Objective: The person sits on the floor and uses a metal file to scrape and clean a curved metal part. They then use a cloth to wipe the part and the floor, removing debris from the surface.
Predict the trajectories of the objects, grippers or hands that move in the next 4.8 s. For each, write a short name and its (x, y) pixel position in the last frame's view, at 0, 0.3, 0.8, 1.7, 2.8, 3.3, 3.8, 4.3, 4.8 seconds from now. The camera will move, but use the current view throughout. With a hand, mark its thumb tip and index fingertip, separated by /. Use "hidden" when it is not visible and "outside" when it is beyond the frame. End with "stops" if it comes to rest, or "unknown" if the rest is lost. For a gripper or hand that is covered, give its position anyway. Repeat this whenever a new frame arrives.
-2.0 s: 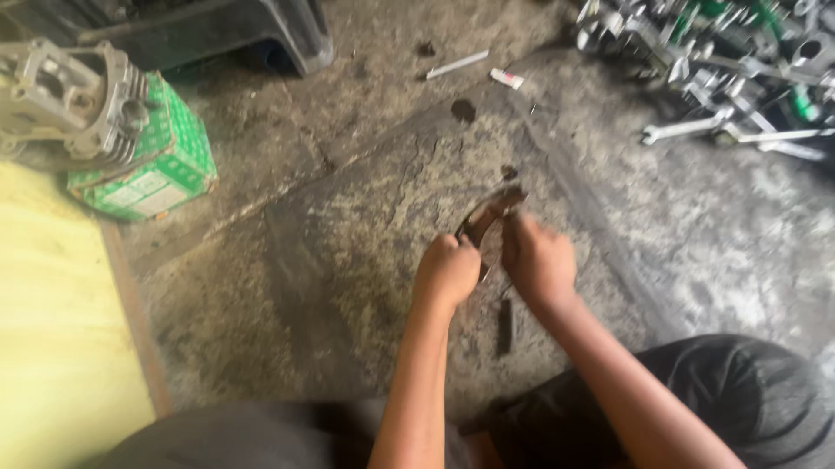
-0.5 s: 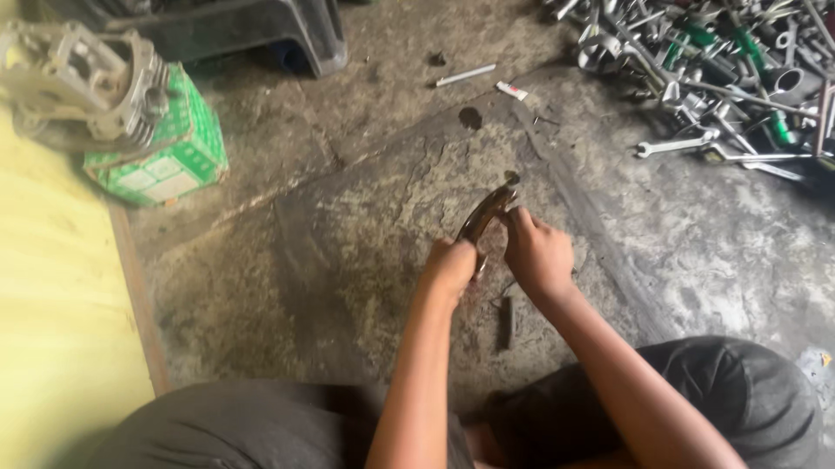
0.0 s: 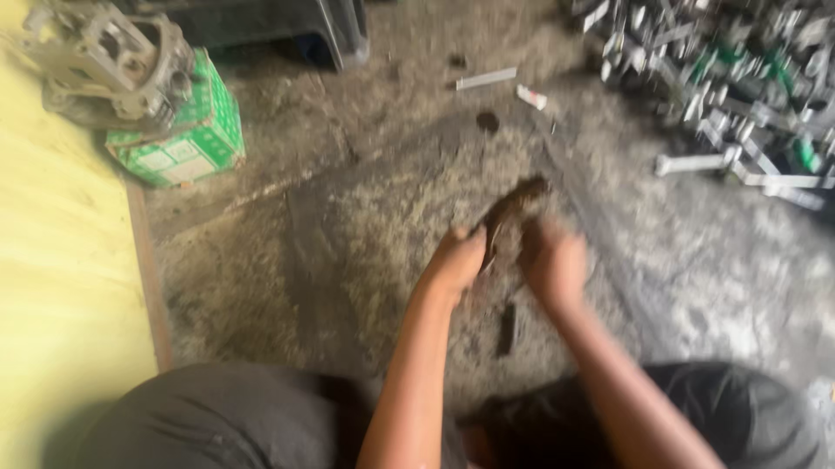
rusty curved brake shoe: (497, 216) (505, 201) (503, 189) (524, 195) (538, 205) (525, 193) (500, 177) (483, 196) (491, 206)
flat metal file blade: (535, 229) (546, 237) (553, 234) (559, 238) (565, 230) (569, 249) (543, 237) (561, 220) (591, 210)
left hand: (479, 231)/(483, 254) (486, 217)/(497, 237) (484, 197)/(496, 209) (501, 216)/(517, 233) (516, 219)/(523, 245) (503, 206)/(511, 234) (486, 190)/(497, 191) (470, 199)/(507, 223) (473, 214)/(496, 231)
right hand: (524, 228)/(522, 228) (544, 239)/(534, 251) (555, 227)/(542, 225) (562, 230)/(544, 244) (561, 229)/(556, 248) (565, 236)/(549, 267) (546, 227)/(535, 231) (569, 209)/(563, 229) (597, 204)/(575, 224)

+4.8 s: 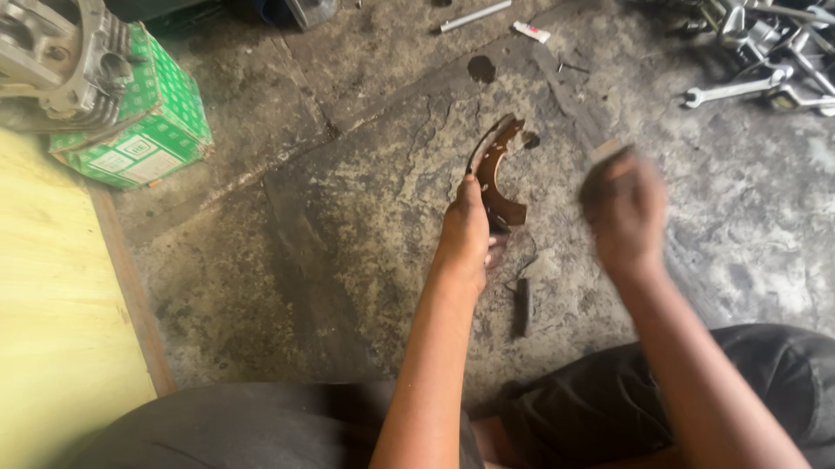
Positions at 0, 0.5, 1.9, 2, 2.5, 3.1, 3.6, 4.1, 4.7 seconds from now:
rusty curved brake shoe: (487, 169) (474, 168) (476, 177) (461, 177) (478, 182) (466, 180) (484, 177) (500, 156) (517, 175)
flat metal file blade: (607, 167) (541, 195) (514, 239) (570, 187) (512, 233) (512, 229) (627, 198) (663, 152) (600, 175)
left hand: (465, 181)/(494, 198) (456, 174)/(487, 186) (454, 183)/(482, 205) (444, 193)/(475, 217) (456, 192)/(489, 222) (452, 186)/(482, 224) (465, 188)/(489, 207) (474, 171)/(505, 201) (495, 176)/(517, 193)
right hand: (614, 158)/(587, 185) (560, 188)/(532, 208) (536, 226)/(525, 223) (554, 209)/(543, 215) (534, 222)/(520, 239) (534, 222)/(519, 234) (549, 223)/(544, 223) (675, 147)/(651, 138) (598, 177)/(608, 176)

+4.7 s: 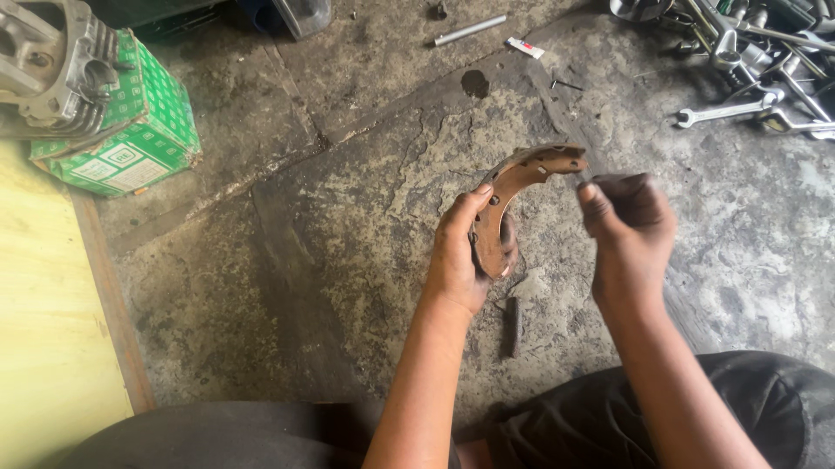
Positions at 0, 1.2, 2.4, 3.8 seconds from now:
rusty curved brake shoe: (504, 189) (517, 190) (535, 200) (518, 186)
flat metal file blade: (587, 190) (559, 180) (585, 173) (559, 192)
left hand: (481, 190)/(504, 207) (493, 191)/(518, 232) (523, 197)/(547, 224) (512, 186)/(513, 215)
right hand: (585, 192)/(594, 192) (562, 194)/(573, 188) (602, 193)/(610, 188) (562, 195)/(558, 187)

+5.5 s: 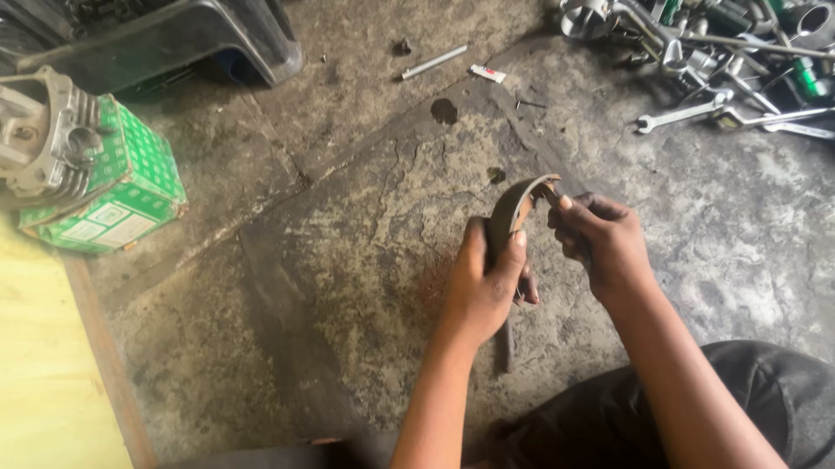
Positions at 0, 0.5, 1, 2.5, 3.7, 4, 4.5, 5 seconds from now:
rusty curved brake shoe: (510, 215) (516, 215) (532, 200) (508, 205) (509, 208) (514, 214) (515, 231) (467, 231)
flat metal file blade: (556, 199) (564, 186) (578, 197) (529, 211) (626, 199) (590, 216) (565, 200) (550, 195)
left hand: (523, 234)/(516, 236) (533, 239)/(518, 239) (537, 230)/(528, 234) (522, 225)/(507, 218) (493, 228)/(498, 231) (476, 222)/(506, 237) (534, 243)/(521, 243) (450, 214)/(443, 202)
right hand: (564, 206)/(561, 217) (573, 188)/(570, 200) (587, 190)/(580, 202) (545, 212)/(545, 212) (646, 156)/(611, 167) (602, 172)/(570, 191) (549, 202)/(533, 206) (551, 200)/(544, 189)

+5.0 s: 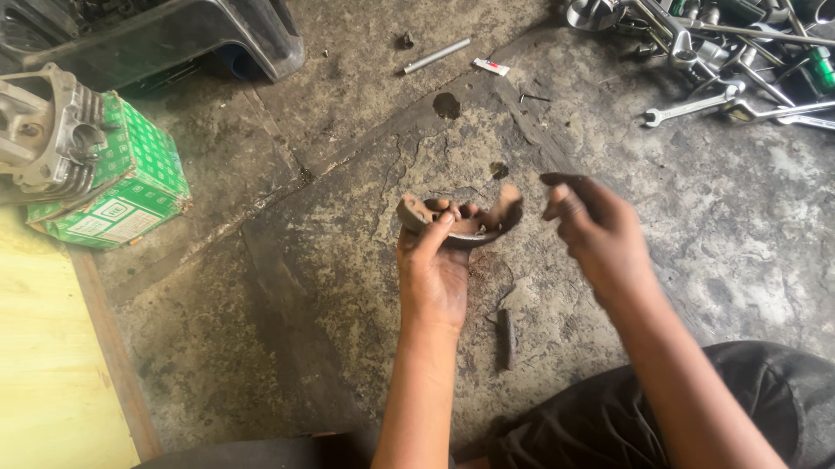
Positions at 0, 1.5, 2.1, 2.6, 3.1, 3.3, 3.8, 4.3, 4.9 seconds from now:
rusty curved brake shoe: (467, 231) (467, 216) (463, 221) (460, 226) (461, 224) (458, 218) (456, 227) (465, 228) (453, 219)
flat metal file blade: (553, 193) (478, 236) (459, 253) (497, 230) (494, 223) (481, 236) (495, 226) (518, 225) (579, 177)
left hand: (449, 214)/(443, 202) (423, 256)/(410, 232) (425, 256)/(417, 230) (429, 255)/(413, 230) (439, 247)/(427, 224) (430, 249)/(418, 223) (435, 250)/(422, 225) (424, 243)/(420, 227) (437, 200)/(446, 184)
right hand: (554, 198)/(548, 187) (493, 246)/(496, 248) (475, 257)/(478, 256) (489, 238)/(491, 244) (494, 229)/(497, 235) (493, 239)/(492, 246) (491, 231)/(492, 245) (531, 223)/(528, 236) (579, 183)/(586, 193)

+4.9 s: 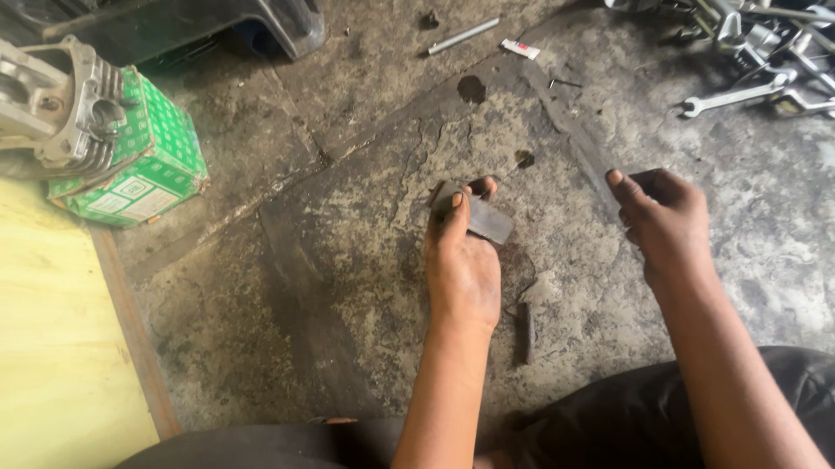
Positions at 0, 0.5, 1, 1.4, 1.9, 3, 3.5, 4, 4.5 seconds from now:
rusty curved brake shoe: (475, 215) (488, 218) (501, 241) (502, 251) (501, 265) (521, 250) (540, 219) (583, 204) (538, 211)
flat metal file blade: (609, 172) (600, 172) (582, 180) (538, 207) (551, 202) (547, 278) (574, 275) (603, 236) (611, 185)
left hand: (459, 195)/(468, 178) (452, 199)/(457, 203) (461, 198)/(456, 213) (471, 200)/(471, 223) (485, 203)/(483, 243) (515, 213)/(485, 233) (489, 195)/(486, 230) (555, 223)/(544, 233) (547, 242)/(520, 232)
right hand: (609, 178)/(616, 189) (600, 182)/(607, 191) (585, 190)/(592, 197) (547, 219)/(554, 212) (555, 213)/(565, 209) (508, 282)/(500, 257) (549, 241)/(538, 228) (586, 235)/(554, 189) (609, 198)/(608, 191)

